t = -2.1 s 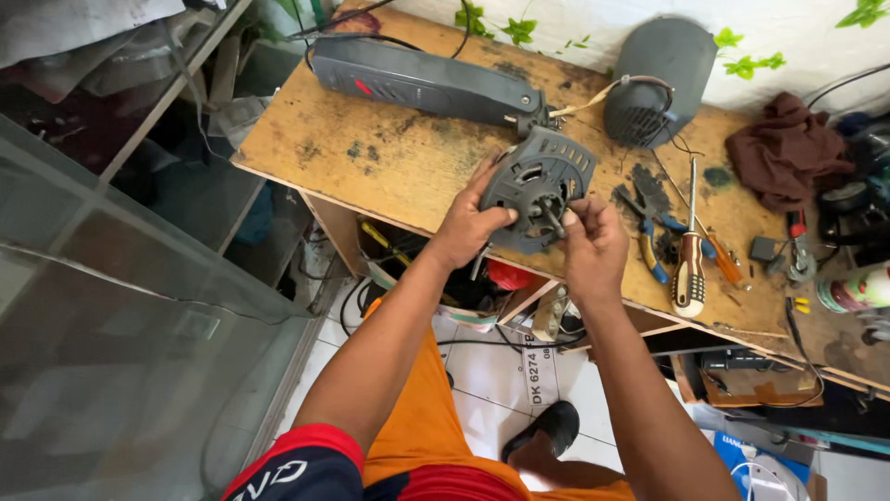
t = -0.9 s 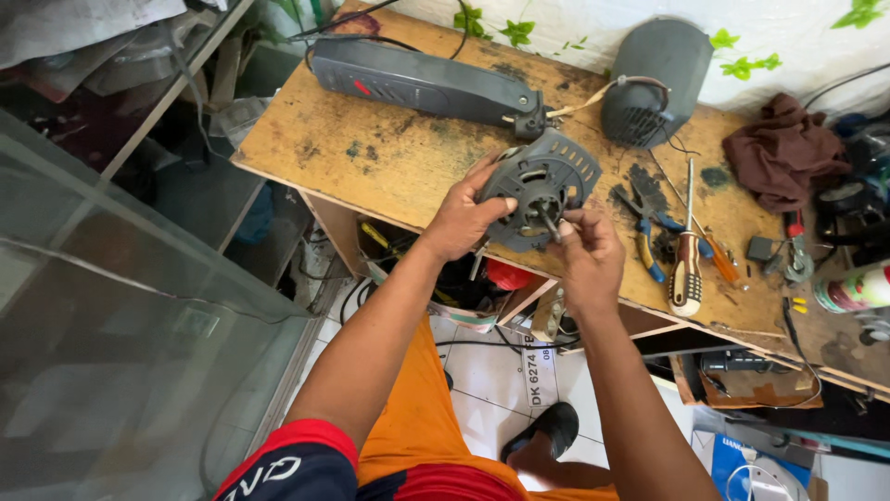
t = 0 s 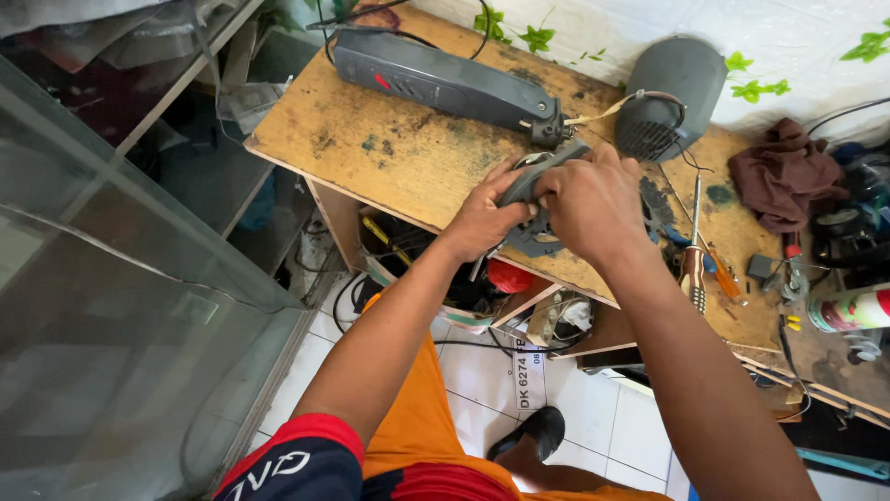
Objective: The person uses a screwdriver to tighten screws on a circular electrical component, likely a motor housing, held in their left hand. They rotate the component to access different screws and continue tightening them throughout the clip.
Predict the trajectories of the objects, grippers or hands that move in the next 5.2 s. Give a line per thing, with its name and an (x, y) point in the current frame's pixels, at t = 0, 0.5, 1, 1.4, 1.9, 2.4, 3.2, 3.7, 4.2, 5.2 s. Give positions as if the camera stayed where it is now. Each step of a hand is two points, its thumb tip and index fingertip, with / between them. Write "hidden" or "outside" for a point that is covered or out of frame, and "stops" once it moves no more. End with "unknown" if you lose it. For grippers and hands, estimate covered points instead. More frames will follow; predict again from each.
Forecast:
gray round fan motor housing: (534, 191) (527, 193) (532, 193) (549, 204) (558, 205) (559, 204) (565, 204) (576, 213) stops
large screwdriver with brown and cream handle: (694, 252) (694, 252) (694, 252) (694, 252) (694, 252) (694, 252) (694, 252) (694, 252) (703, 257) (655, 330)
left hand: (537, 216)/(539, 172) (538, 216)/(539, 172) (543, 217)/(542, 173) (550, 225)/(555, 180) (557, 228)/(565, 182) (563, 230)/(568, 182) (566, 227)/(567, 184) (562, 222)/(564, 181) (567, 229)/(568, 187) (563, 221)/(567, 185)
right hand: (547, 193)/(547, 205) (553, 194)/(549, 205) (556, 198)/(555, 204) (568, 211)/(566, 204) (573, 220)/(575, 211) (575, 220)/(579, 215) (579, 222)/(581, 214) (687, 260)/(692, 253) (689, 269)/(699, 272) (672, 385)/(678, 342)

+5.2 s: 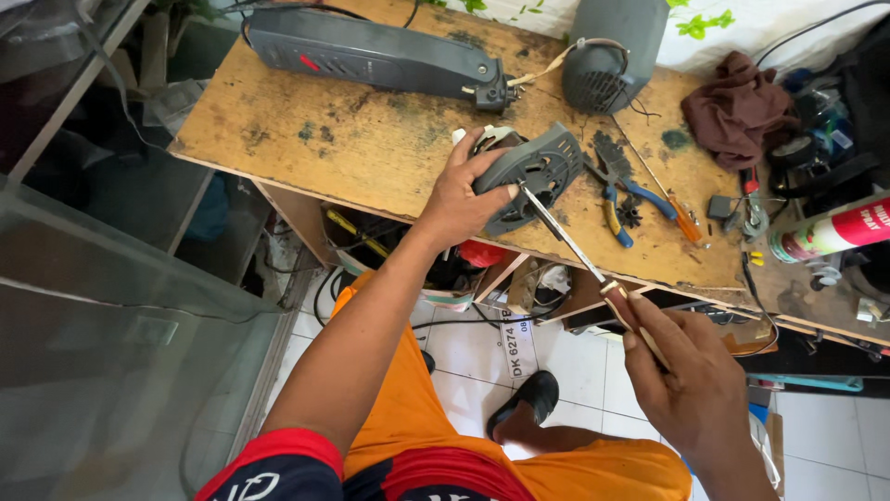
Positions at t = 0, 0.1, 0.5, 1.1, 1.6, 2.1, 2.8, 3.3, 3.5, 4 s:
large screwdriver with brown and cream handle: (610, 288) (609, 288) (609, 287) (608, 286) (609, 282) (611, 280) (612, 277) (614, 278) (621, 276) (626, 269)
right hand: (633, 340)/(636, 296) (635, 341)/(635, 297) (635, 339)/(635, 294) (634, 342)/(619, 292) (635, 337)/(640, 287) (634, 350)/(650, 295) (643, 325)/(643, 296) (633, 320)/(638, 298) (644, 315)/(644, 278) (642, 299)/(648, 266)

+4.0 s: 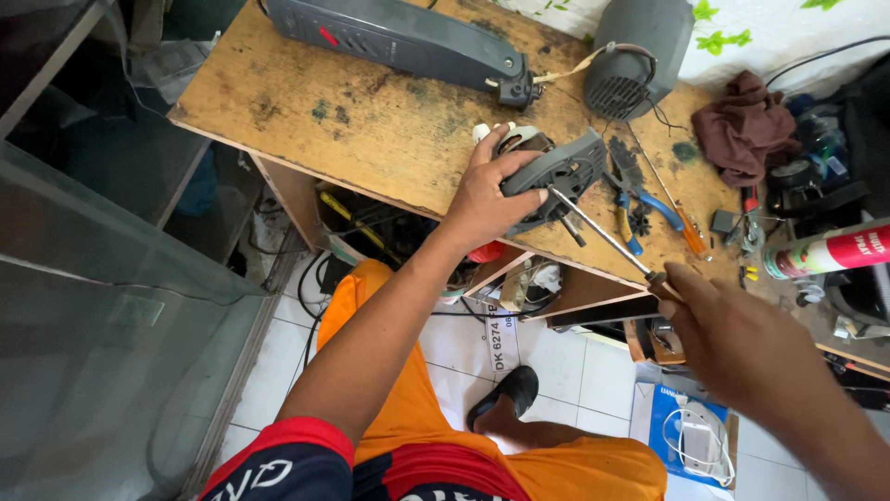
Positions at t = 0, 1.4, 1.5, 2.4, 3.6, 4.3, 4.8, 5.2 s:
gray round fan motor housing: (548, 174) (555, 173) (554, 173) (551, 172) (560, 172) (571, 178) (568, 172) (569, 169)
large screwdriver with brown and cream handle: (654, 280) (631, 250) (626, 253) (613, 243) (618, 245) (650, 277) (654, 289) (663, 284)
left hand: (541, 192)/(542, 157) (549, 194)/(546, 153) (549, 194)/(546, 153) (545, 196)/(542, 152) (556, 197)/(557, 156) (564, 191)/(610, 140) (574, 210)/(578, 202) (578, 207)/(583, 200)
right hand: (665, 309)/(670, 277) (656, 283)/(646, 242) (661, 300)/(649, 281) (624, 259)/(632, 263) (598, 237)/(610, 240) (596, 224)/(596, 220) (624, 264)/(615, 228) (701, 365)/(716, 301)

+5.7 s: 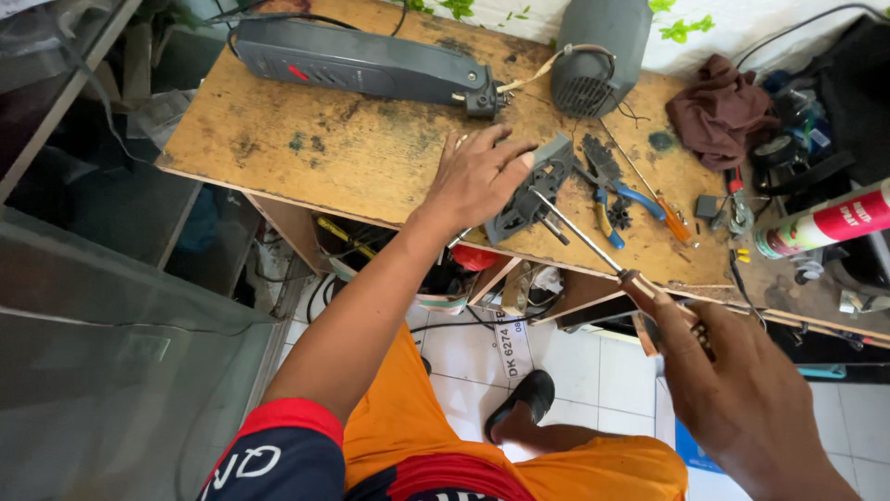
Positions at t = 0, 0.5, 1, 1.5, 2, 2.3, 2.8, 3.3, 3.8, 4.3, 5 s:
large screwdriver with brown and cream handle: (627, 278) (627, 270) (623, 259) (617, 261) (617, 262) (615, 264) (617, 263) (616, 266) (615, 267) (619, 262) (620, 260)
left hand: (527, 157)/(534, 144) (520, 161)/(527, 142) (510, 192)/(518, 139) (508, 193)/(513, 140) stops
right hand: (689, 352)/(660, 295) (667, 330)/(675, 295) (670, 313)/(674, 285) (661, 323)/(673, 279) (668, 307)/(677, 287) (649, 339)/(678, 295) (646, 326)/(661, 317) (654, 333)/(674, 288) (664, 306)/(646, 278) (667, 299)/(663, 277) (650, 330)/(667, 265)

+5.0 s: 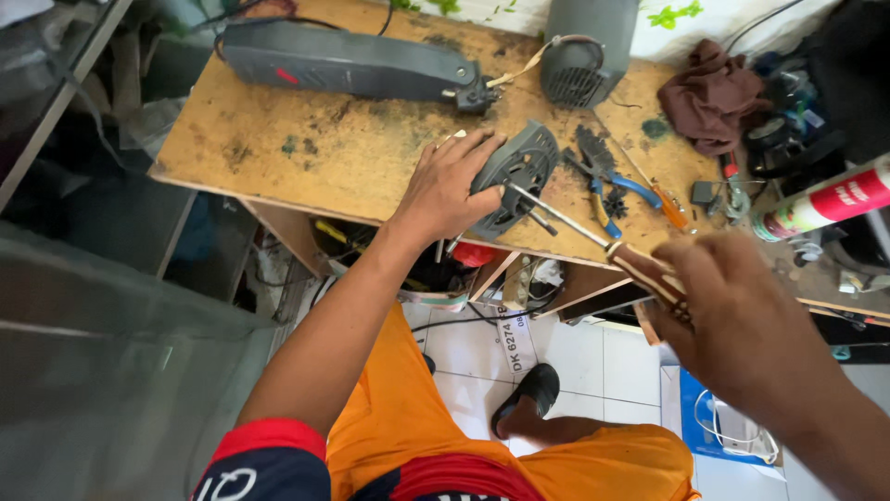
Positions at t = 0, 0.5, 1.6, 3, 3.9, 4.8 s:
large screwdriver with brown and cream handle: (615, 250) (610, 256) (612, 258) (599, 251) (601, 267) (623, 263)
right hand: (647, 319)/(662, 253) (647, 314)/(657, 279) (628, 292)/(622, 255) (612, 274)/(593, 239) (566, 239)/(553, 232) (561, 246)/(572, 230)

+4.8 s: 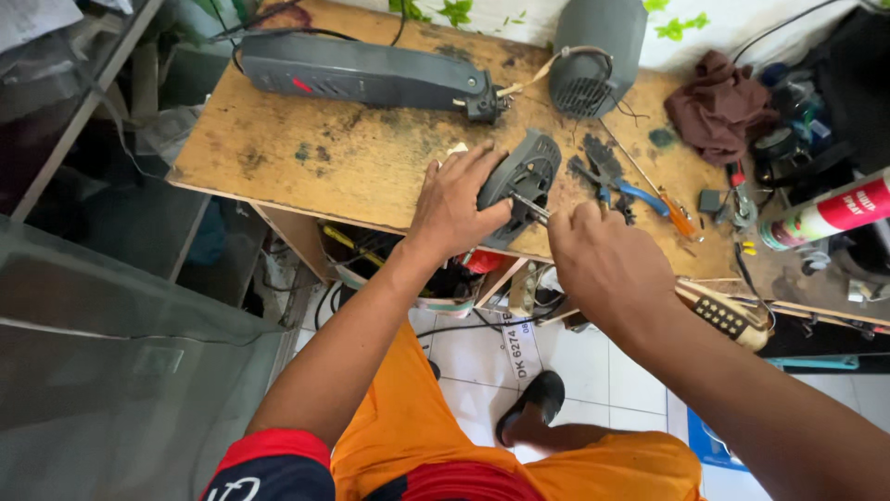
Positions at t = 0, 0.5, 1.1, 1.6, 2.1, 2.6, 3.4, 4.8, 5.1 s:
large screwdriver with brown and cream handle: (633, 270) (611, 266) (627, 275) (623, 273) (622, 269) (621, 264) (625, 261) (616, 319) (591, 281)
left hand: (514, 207)/(504, 151) (513, 207)/(510, 153) (526, 204)/(531, 194) (524, 206)/(523, 196) (517, 212)/(495, 148) (513, 217)/(499, 157) (511, 218)/(495, 157) (494, 210)/(481, 158) (491, 212)/(487, 164)
right hand: (571, 252)/(582, 237) (556, 227)/(566, 237) (570, 244)/(561, 227) (617, 305)/(588, 227) (665, 316)/(659, 290) (663, 352)/(687, 282) (676, 305)/(667, 271) (625, 369)/(632, 324) (594, 319)/(589, 296)

